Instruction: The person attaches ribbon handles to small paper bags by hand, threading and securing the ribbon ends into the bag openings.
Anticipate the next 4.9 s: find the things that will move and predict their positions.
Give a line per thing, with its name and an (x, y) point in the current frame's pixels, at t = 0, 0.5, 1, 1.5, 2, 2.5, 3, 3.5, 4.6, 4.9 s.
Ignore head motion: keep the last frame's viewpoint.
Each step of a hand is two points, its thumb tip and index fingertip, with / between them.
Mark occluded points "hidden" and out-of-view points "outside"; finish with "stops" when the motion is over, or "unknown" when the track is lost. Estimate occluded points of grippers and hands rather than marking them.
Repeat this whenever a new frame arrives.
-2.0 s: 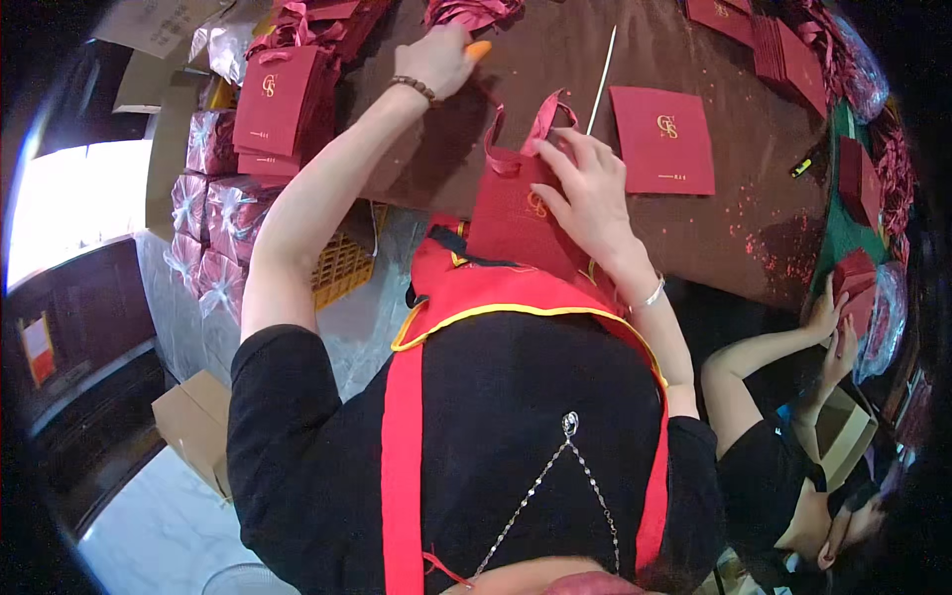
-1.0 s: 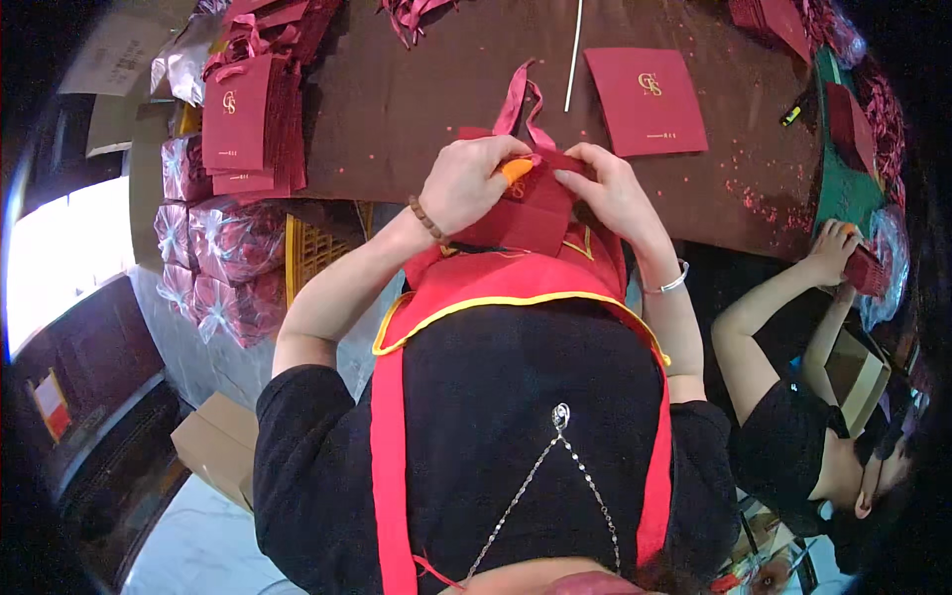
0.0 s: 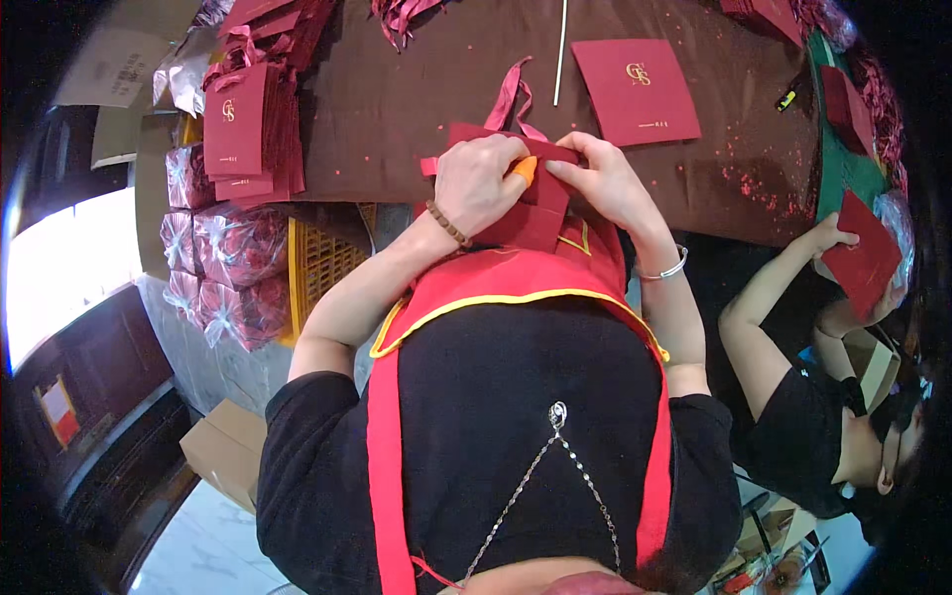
red paper gift bag: (524, 202) (523, 206) (526, 205) (524, 204) (520, 203) (519, 217) (508, 206) (494, 200) stops
pink satin ribbon: (512, 97) (514, 99) (517, 102) (514, 101) (507, 99) (505, 105) (502, 96) (502, 93) (458, 196) (459, 198)
left hand: (529, 165)/(520, 159) (532, 161)/(520, 159) (532, 165)/(524, 161) (525, 166)/(519, 160) (527, 160)/(518, 162) (532, 162)/(525, 161) (506, 147)/(509, 137) (509, 143)/(507, 134) (516, 146)/(511, 145) (519, 151)/(514, 154)
right hand: (552, 165)/(554, 155) (551, 167)/(552, 155) (553, 170)/(556, 157) (552, 168)/(550, 159) (546, 166)/(545, 152) (549, 167)/(552, 152) (541, 166)/(541, 150) (516, 167)/(541, 154) (513, 172)/(533, 159) (515, 172)/(534, 161)

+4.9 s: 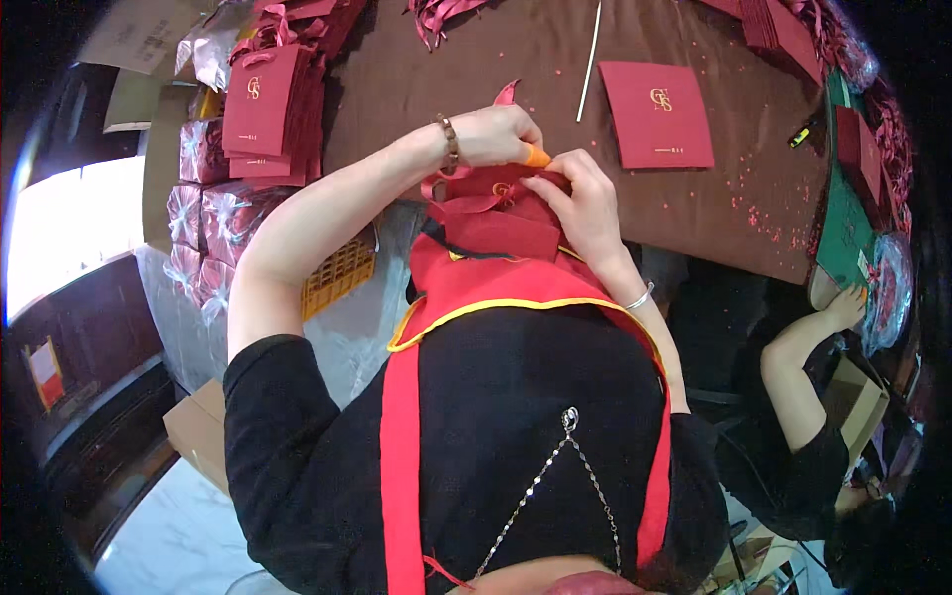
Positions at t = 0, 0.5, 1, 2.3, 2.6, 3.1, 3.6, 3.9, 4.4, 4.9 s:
red paper gift bag: (503, 208) (504, 209) (505, 208) (501, 207) (501, 209) (501, 209) (501, 204) (490, 196) (490, 158) (252, 101)
pink satin ribbon: (473, 202) (479, 201) (484, 189) (477, 190) (477, 191) (478, 192) (476, 192) (494, 117) (526, 83) (276, 7)
left hand: (537, 162)/(531, 164) (539, 158)/(531, 161) (537, 104)/(527, 109) (499, 130)/(505, 96) (505, 128)/(489, 122) (504, 116)/(508, 113) (540, 138)/(535, 141) (512, 45)/(512, 60) (464, 153)/(468, 95) (217, 133)/(233, 59)
right hand: (531, 182)/(550, 173) (534, 181)/(551, 173) (533, 177)/(552, 169) (531, 179)/(550, 168) (531, 177)/(551, 168) (530, 177)/(550, 168) (530, 184)/(548, 143) (525, 187)/(541, 130) (552, 138)/(565, 125) (500, 148)/(501, 122)

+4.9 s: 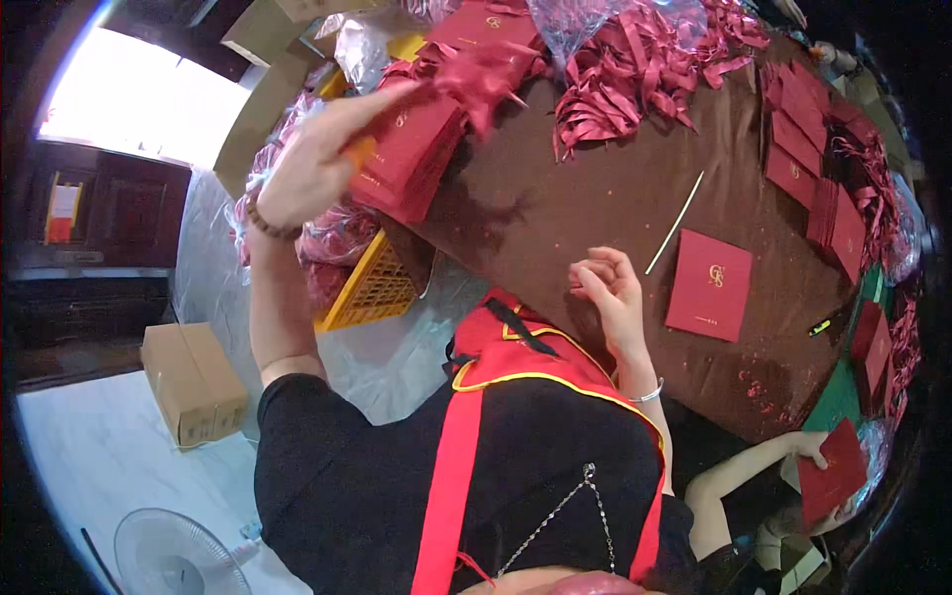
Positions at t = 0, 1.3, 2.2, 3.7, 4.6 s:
red paper gift bag: (409, 137) (409, 112) stops
red paper gift bag: (710, 286) (679, 298) (660, 326) (646, 328) (644, 336)
pink satin ribbon: (479, 77) (438, 60) stops
pink satin ribbon: hidden hidden (646, 158) (543, 202) (561, 207)
left hand: (368, 146)/(414, 91) (592, 139)/(613, 118) (605, 134)/(624, 122) (642, 281)/(647, 276) (651, 291)/(653, 286)
right hand: (581, 274)/(589, 251) (665, 301)/(707, 259) (687, 291)/(693, 290) (666, 298)/(666, 287) (666, 300)/(667, 286)

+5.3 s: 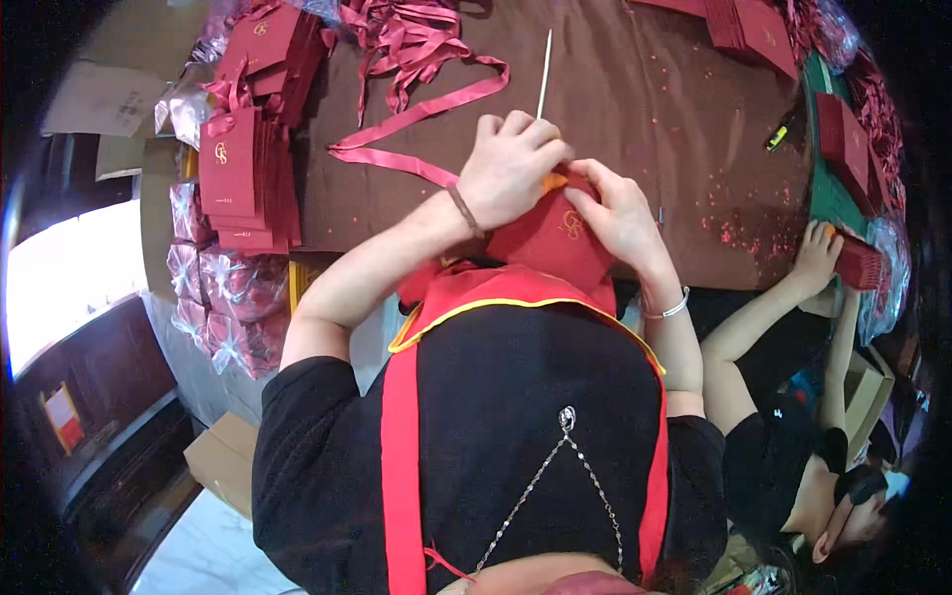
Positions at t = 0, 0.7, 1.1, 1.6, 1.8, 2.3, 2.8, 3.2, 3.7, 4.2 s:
red paper gift bag: (555, 235) (540, 237) (529, 229) (548, 220) (548, 222) (546, 223) (537, 221) stops
pink satin ribbon: (402, 164) (476, 205) (506, 199) (484, 173) (476, 178) (467, 156) (554, 139) (463, 180) stops
left hand: (557, 177)/(559, 160) (558, 188)/(553, 193) (569, 118)/(570, 120) (423, 176)/(424, 161) (409, 191)/(408, 173) (351, 174)/(378, 107) (533, 171)/(542, 165) (548, 199)/(542, 196) stops
right hand: (569, 191)/(570, 167) (556, 203)/(569, 185) (541, 206)/(548, 188) (590, 211)/(604, 178) (589, 212)/(602, 182) (592, 211)/(609, 186) (594, 198)/(584, 196) (578, 193)/(569, 187) (567, 206)/(568, 185) (573, 190)/(565, 194)

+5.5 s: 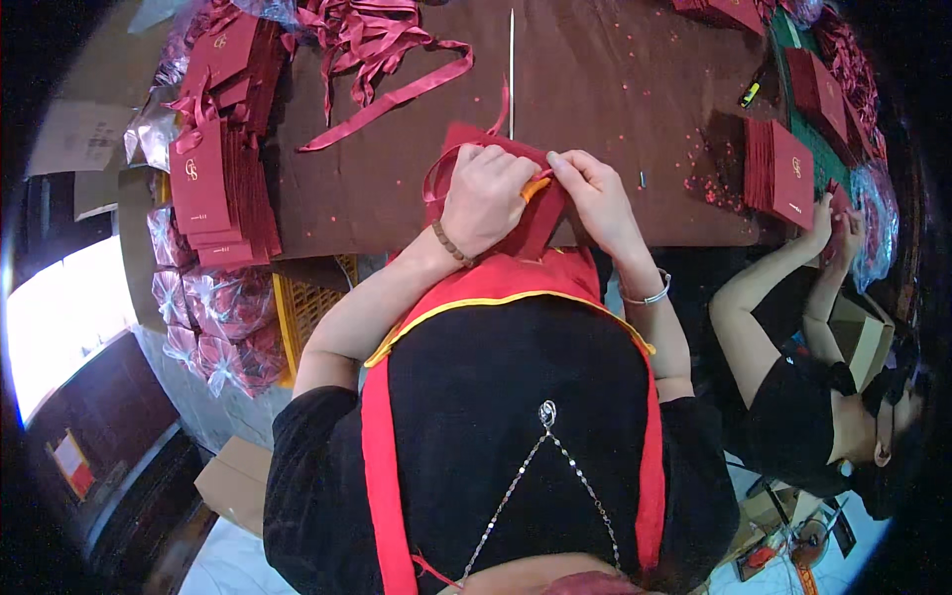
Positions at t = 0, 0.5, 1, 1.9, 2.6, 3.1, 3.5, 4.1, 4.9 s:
left hand: (530, 181)/(532, 172) (532, 184)/(534, 176) (517, 180)/(515, 174) (523, 184)/(522, 181) (531, 181)/(523, 182) (532, 195)/(534, 185) (530, 189)/(525, 188) (524, 191)/(524, 184) (531, 197)/(525, 196)
right hand: (551, 160)/(546, 168) (546, 165)/(546, 169) (548, 175)/(543, 166) (545, 178)/(546, 164) (555, 182)/(553, 169) (556, 195)/(558, 178) (556, 194)/(559, 180) (557, 196)/(556, 185) (556, 198)/(552, 190)

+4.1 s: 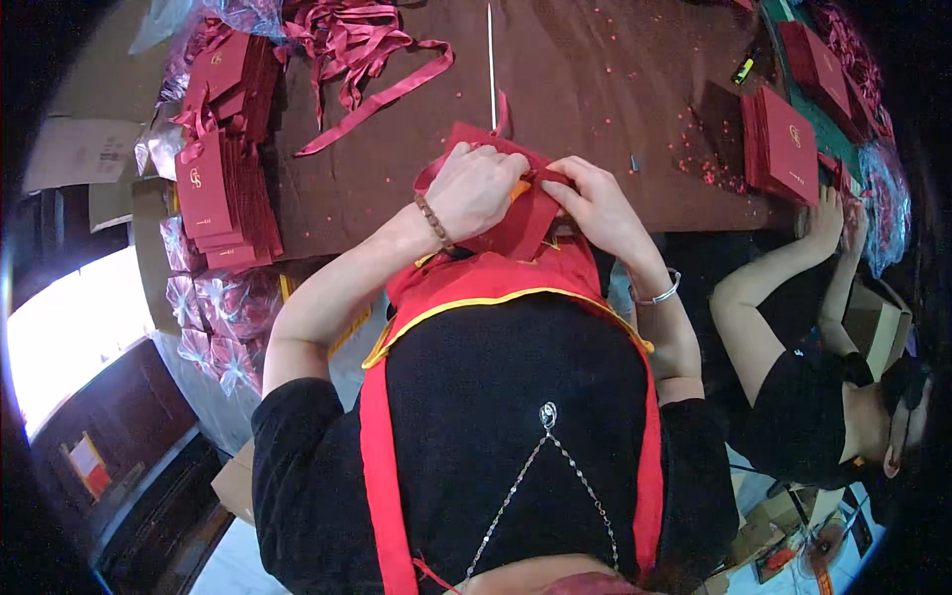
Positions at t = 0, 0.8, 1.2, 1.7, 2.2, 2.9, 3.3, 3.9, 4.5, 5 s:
red paper gift bag: (513, 202) (512, 202) (512, 203) (512, 204) (507, 211) (504, 217) (500, 218) (498, 221) (470, 221) (472, 219)
pink satin ribbon: (428, 174) (427, 179) (428, 177) (425, 184) (422, 188) (471, 129) (467, 128) (454, 136) (436, 234) (444, 225)
left hand: (513, 181)/(513, 174) (519, 186)/(513, 185) (514, 190)/(504, 177) (513, 179)/(515, 173) (519, 186)/(521, 179) (514, 192)/(518, 178) (512, 192)/(508, 184) (502, 197)/(503, 190) (493, 191)/(495, 179) (501, 182)/(497, 177)
right hand: (546, 184)/(546, 173) (544, 186)/(542, 178) (543, 181)/(542, 171) (542, 182)/(542, 172) (546, 189)/(545, 174) (539, 198)/(536, 182) (535, 199)/(531, 185) (529, 204)/(527, 188) (527, 208)/(512, 194) (521, 193)/(518, 179)

